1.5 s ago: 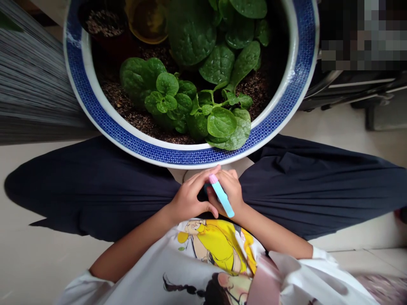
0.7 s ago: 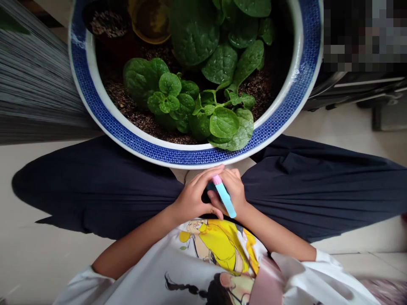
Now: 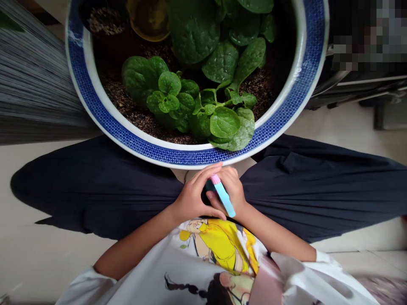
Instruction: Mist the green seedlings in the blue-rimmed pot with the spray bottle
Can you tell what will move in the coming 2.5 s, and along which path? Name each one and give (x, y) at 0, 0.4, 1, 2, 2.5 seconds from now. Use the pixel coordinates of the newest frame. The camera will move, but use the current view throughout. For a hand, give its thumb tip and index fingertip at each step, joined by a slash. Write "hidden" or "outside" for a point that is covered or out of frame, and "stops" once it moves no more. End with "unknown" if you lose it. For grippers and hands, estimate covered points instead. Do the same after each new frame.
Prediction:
turquoise spray bottle with pink nozzle: (221, 195) (225, 193) (250, 195) (231, 187) (226, 183)
left hand: (228, 225)/(223, 168) (226, 211)/(223, 173) (228, 215)/(227, 165) (221, 201)/(226, 174) (219, 196)/(221, 170)
right hand: (209, 189)/(209, 181) (215, 185)/(216, 188) (250, 202)/(243, 170) (217, 181)/(217, 172) (213, 181)/(212, 167)

